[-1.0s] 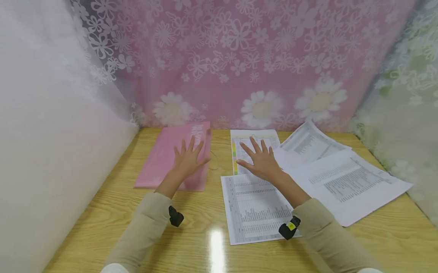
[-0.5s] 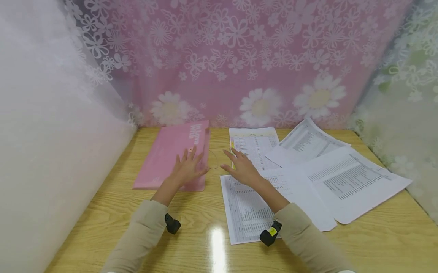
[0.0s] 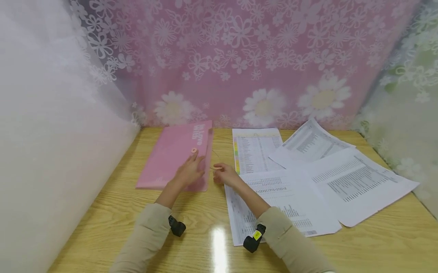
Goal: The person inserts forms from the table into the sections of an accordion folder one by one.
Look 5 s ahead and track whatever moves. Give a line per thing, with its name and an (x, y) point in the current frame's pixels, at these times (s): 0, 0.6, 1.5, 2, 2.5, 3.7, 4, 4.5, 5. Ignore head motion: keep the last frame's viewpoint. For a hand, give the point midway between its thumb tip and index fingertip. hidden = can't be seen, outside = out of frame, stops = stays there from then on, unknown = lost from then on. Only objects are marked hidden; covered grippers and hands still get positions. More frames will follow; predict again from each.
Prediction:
pink accordion folder: (177, 155) (178, 155) (185, 155) (186, 155) (190, 157) (195, 156) stops
white printed form: (276, 203) (276, 203) (276, 203) (276, 203) (276, 203) (276, 203) (277, 204) (277, 205) (279, 192)
left hand: (209, 163) (205, 155) (193, 143) (172, 143) (172, 143) (179, 144) stops
right hand: (219, 168) (211, 173) (216, 168) (220, 167) (225, 172) (260, 166) (276, 171) (277, 172) (286, 163)

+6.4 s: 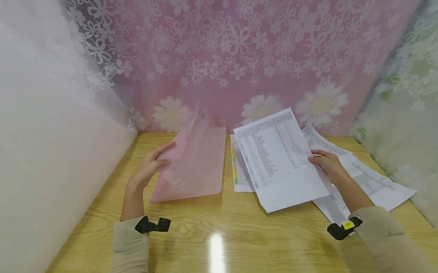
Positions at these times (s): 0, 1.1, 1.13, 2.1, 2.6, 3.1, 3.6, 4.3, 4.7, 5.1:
white printed form: (280, 160) (271, 145) (270, 144) (241, 143) (235, 144) (227, 143) (223, 145) (215, 146) stops
left hand: (178, 151) (180, 153) (180, 153) (186, 155) (189, 155) (192, 154) stops
right hand: (312, 153) (301, 143) (300, 142) (271, 136) (263, 135) (255, 133) (251, 135) (240, 139) (235, 142) (237, 142)

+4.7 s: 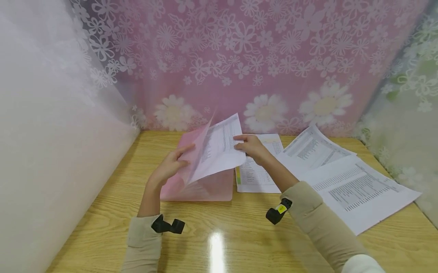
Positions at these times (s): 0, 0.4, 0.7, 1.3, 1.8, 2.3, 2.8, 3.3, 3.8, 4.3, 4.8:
white printed form: (216, 149) (218, 147) (216, 148) (211, 150) (209, 150) stops
right hand: (238, 141) (240, 142) (232, 146) (224, 145) (225, 146) (220, 149) (218, 152) (223, 151) (218, 155) (217, 154) (220, 151)

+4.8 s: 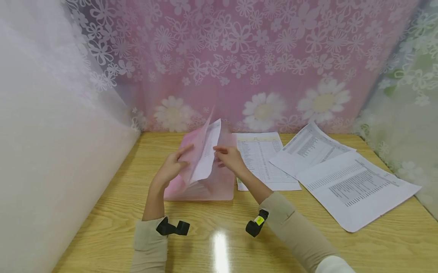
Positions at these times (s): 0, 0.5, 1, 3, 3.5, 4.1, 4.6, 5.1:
white printed form: (355, 187) (355, 187) (355, 187) hidden (347, 182) (337, 176) (314, 170) (295, 166)
right hand: (219, 151) (270, 151) (358, 169) unknown

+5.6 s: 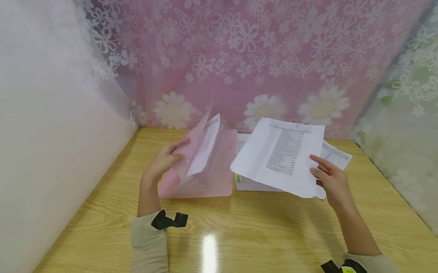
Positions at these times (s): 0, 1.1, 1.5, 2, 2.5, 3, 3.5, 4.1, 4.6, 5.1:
white printed form: (281, 155) (258, 147) (253, 149) (244, 148) (236, 148) (228, 147) (220, 149) (225, 143) (222, 145) (217, 148)
right hand: (313, 160) (292, 150) (286, 150) (277, 145) (264, 143) (252, 140) (241, 142) (249, 134) (240, 136) (228, 142)

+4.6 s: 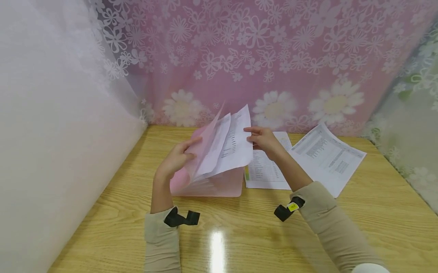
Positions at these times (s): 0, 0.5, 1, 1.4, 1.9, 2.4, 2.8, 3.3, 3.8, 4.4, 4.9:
white printed form: (231, 143) (226, 146) (221, 150) (221, 150) (221, 150) (222, 147) stops
right hand: (249, 134) (237, 140) (228, 146) (225, 149) (229, 148) (252, 145) (286, 149) (331, 167) (351, 177) (345, 181) (350, 182)

